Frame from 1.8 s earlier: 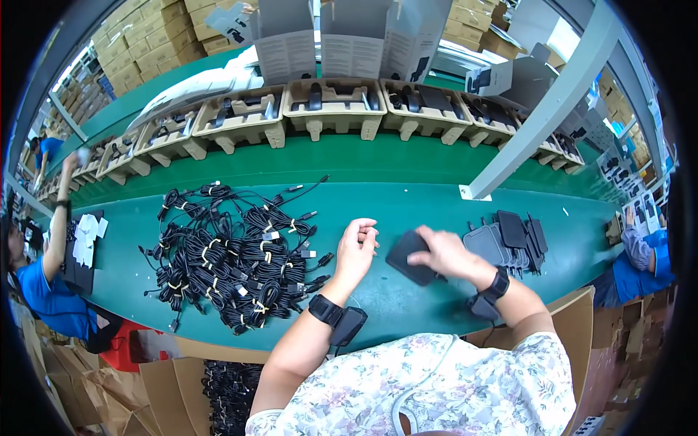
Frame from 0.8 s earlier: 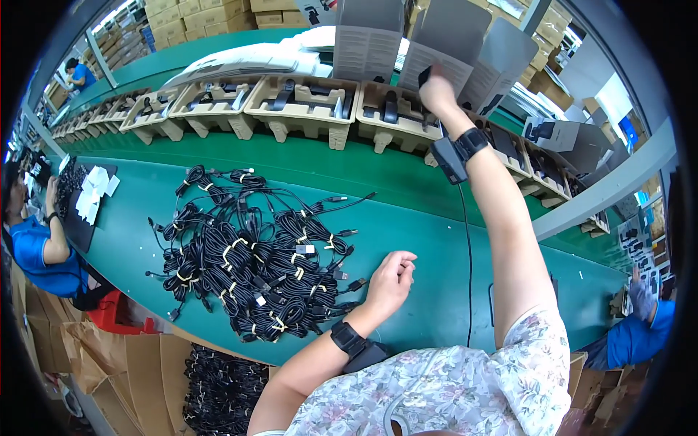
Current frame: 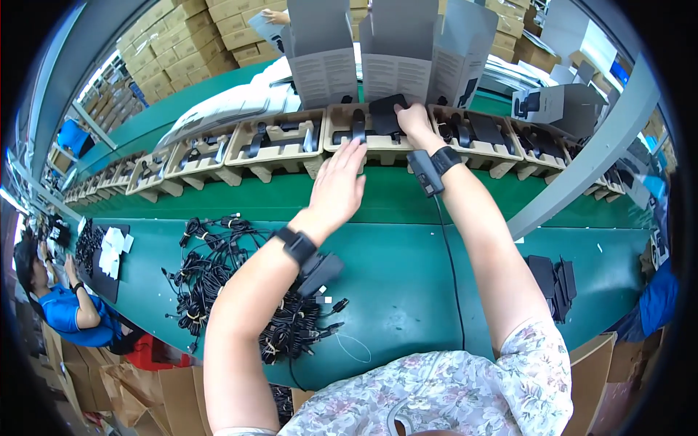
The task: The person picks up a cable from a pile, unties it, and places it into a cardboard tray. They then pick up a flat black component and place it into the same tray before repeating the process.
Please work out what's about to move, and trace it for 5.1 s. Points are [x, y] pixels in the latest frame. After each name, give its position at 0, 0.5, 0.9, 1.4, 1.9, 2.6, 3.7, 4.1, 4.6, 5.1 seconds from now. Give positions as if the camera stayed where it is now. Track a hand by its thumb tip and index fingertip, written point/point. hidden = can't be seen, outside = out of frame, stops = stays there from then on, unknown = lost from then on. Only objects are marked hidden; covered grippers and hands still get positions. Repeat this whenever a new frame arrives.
flat black pad: [387, 113] [403, 114] [409, 119] [404, 117] [423, 123] stops
coiled black cable: hidden hidden hidden [246, 224] [326, 252] [394, 292] hidden hidden hidden hidden
left hand: [361, 178]/[363, 146] [414, 163]/[413, 129] [370, 162]/[373, 146] [243, 229]/[247, 218] [336, 267]/[336, 242] [392, 303]/[376, 265] [349, 269]/[329, 239] [350, 269]/[330, 239] [351, 269]/[334, 241] [347, 269]/[335, 244]
right hand: [394, 107]/[401, 109] [416, 118]/[425, 116] [421, 123]/[417, 117] [413, 123]/[413, 110] [356, 253]/[354, 236] [402, 265]/[395, 227] [375, 109]/[378, 110] [368, 113]/[374, 114] [380, 120]/[382, 117] [380, 133]/[377, 131]

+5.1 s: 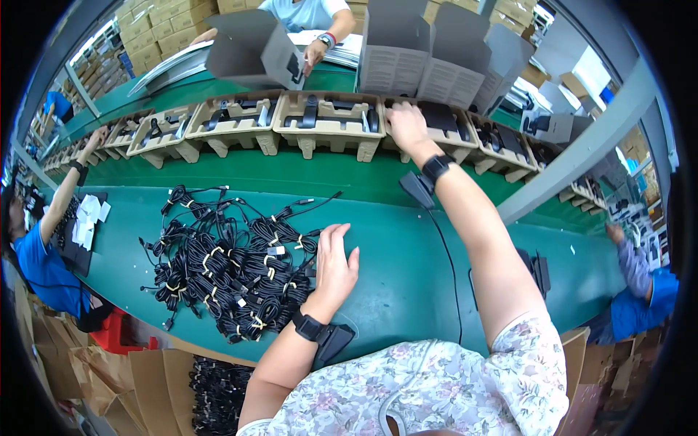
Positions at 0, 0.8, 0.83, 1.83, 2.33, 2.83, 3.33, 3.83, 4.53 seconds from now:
flat black pad: hidden [534, 271] [534, 270] [494, 225] [378, 105] [365, 110] [391, 115] stops
coiled black cable: hidden hidden hidden hidden hidden hidden [300, 212] [384, 185] [367, 242]
left hand: [355, 250]/[348, 225] [333, 238]/[331, 221] [332, 238]/[331, 220] [339, 245]/[339, 228] [348, 254]/[345, 235] [354, 253]/[350, 234] [360, 247]/[353, 228] [345, 222]/[326, 205] [373, 236]/[377, 254]
right hand: [394, 120]/[391, 118] [528, 252]/[541, 241] [528, 257]/[543, 249] [511, 226]/[507, 227] [391, 100]/[390, 103] [354, 116]/[359, 107] [297, 221]/[299, 208] [391, 187]/[390, 182] [363, 241]/[351, 216]

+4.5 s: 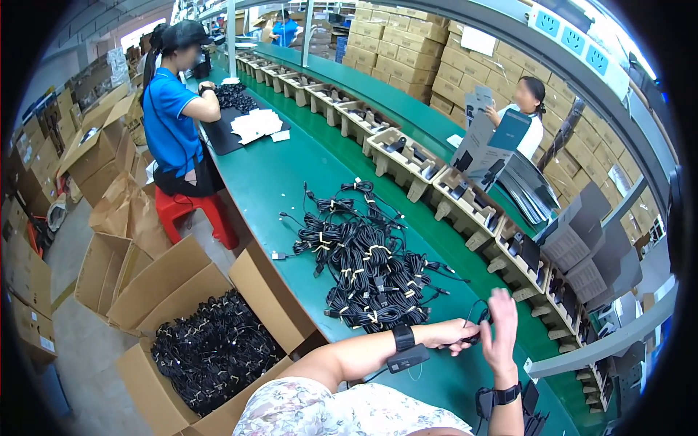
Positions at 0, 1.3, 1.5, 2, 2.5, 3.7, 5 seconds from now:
flat black pad: [517, 404] [517, 404] [517, 404] [517, 404] [517, 404] [518, 388] [531, 404]
left hand: [481, 329]/[473, 342] [458, 319]/[460, 318] [458, 320]/[459, 318] [456, 324]/[458, 321] [452, 323]/[455, 319] [446, 311]/[449, 307] [385, 390]/[398, 385]
right hand: [479, 327]/[487, 306] [514, 223]/[518, 225] [509, 221]/[515, 227] [514, 236]/[514, 236] [515, 241]/[517, 238] [505, 414]/[524, 405] [513, 430]/[519, 428]

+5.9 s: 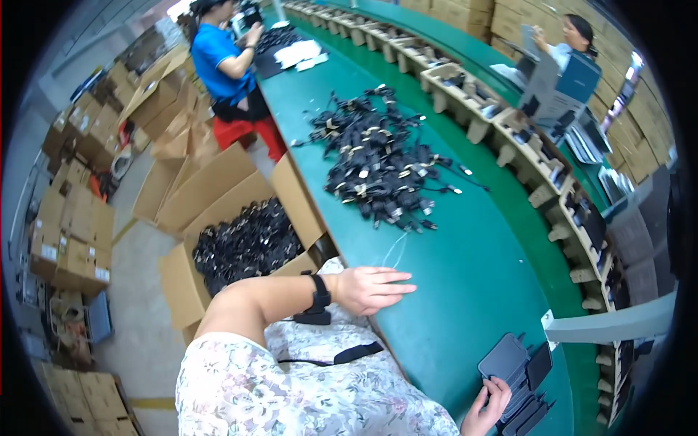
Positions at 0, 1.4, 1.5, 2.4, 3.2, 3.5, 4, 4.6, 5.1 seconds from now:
left hand: [382, 299]/[396, 296] [414, 326]/[427, 310] [412, 326]/[423, 311] [337, 314]/[351, 315] [405, 367]/[411, 364] [399, 366]/[406, 363] [368, 312]/[377, 308] [440, 288]/[449, 292] [470, 247]/[475, 249]
right hand: [487, 388]/[489, 382] [480, 367]/[481, 361] [479, 368]/[481, 362] [459, 377]/[460, 370] [455, 354]/[456, 350] [454, 356]/[456, 352] [459, 349]/[461, 343] [540, 363]/[556, 364] [538, 356]/[548, 364]

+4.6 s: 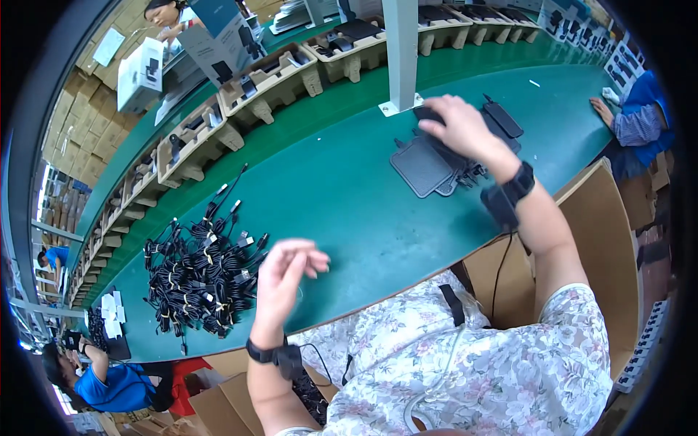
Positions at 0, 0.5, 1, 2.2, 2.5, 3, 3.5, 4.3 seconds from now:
flat black pad: [431, 120] [423, 135] [271, 54] [308, 54] stops
coiled black cable: hidden hidden hidden hidden hidden hidden [217, 218] [267, 139]
open printed product box: hidden [151, 106] [151, 106] [202, 76] [186, 83] [201, 74] stops
left hand: [306, 257]/[313, 246] [284, 209]/[288, 202] [286, 211]/[290, 204] [296, 208]/[299, 203] [296, 207]/[298, 202] [296, 205]/[297, 199] [292, 197]/[292, 194] [261, 220]/[262, 219]
right hand: [424, 126]/[429, 105] [420, 127]/[432, 113] [274, 46]/[284, 36] [169, 110]/[177, 103] [149, 80]/[154, 72] [166, 196]/[161, 193] [226, 220]/[220, 207] [278, 145]/[280, 134]

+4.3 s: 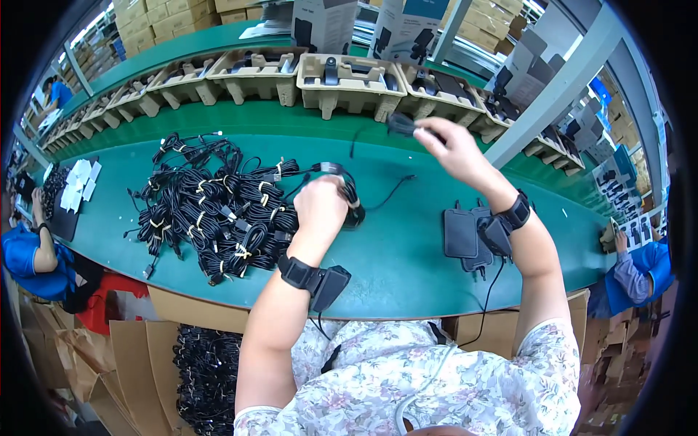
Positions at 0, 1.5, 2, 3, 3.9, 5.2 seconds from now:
coiled black cable: [407, 126] [440, 67] hidden hidden hidden hidden
coiled black cable: [347, 198] [375, 257] stops
right hand: [419, 139]/[417, 131] [442, 69]/[444, 67] [425, 74]/[427, 75] [436, 82]/[439, 80] [441, 81]/[441, 81] [470, 249]/[452, 224]

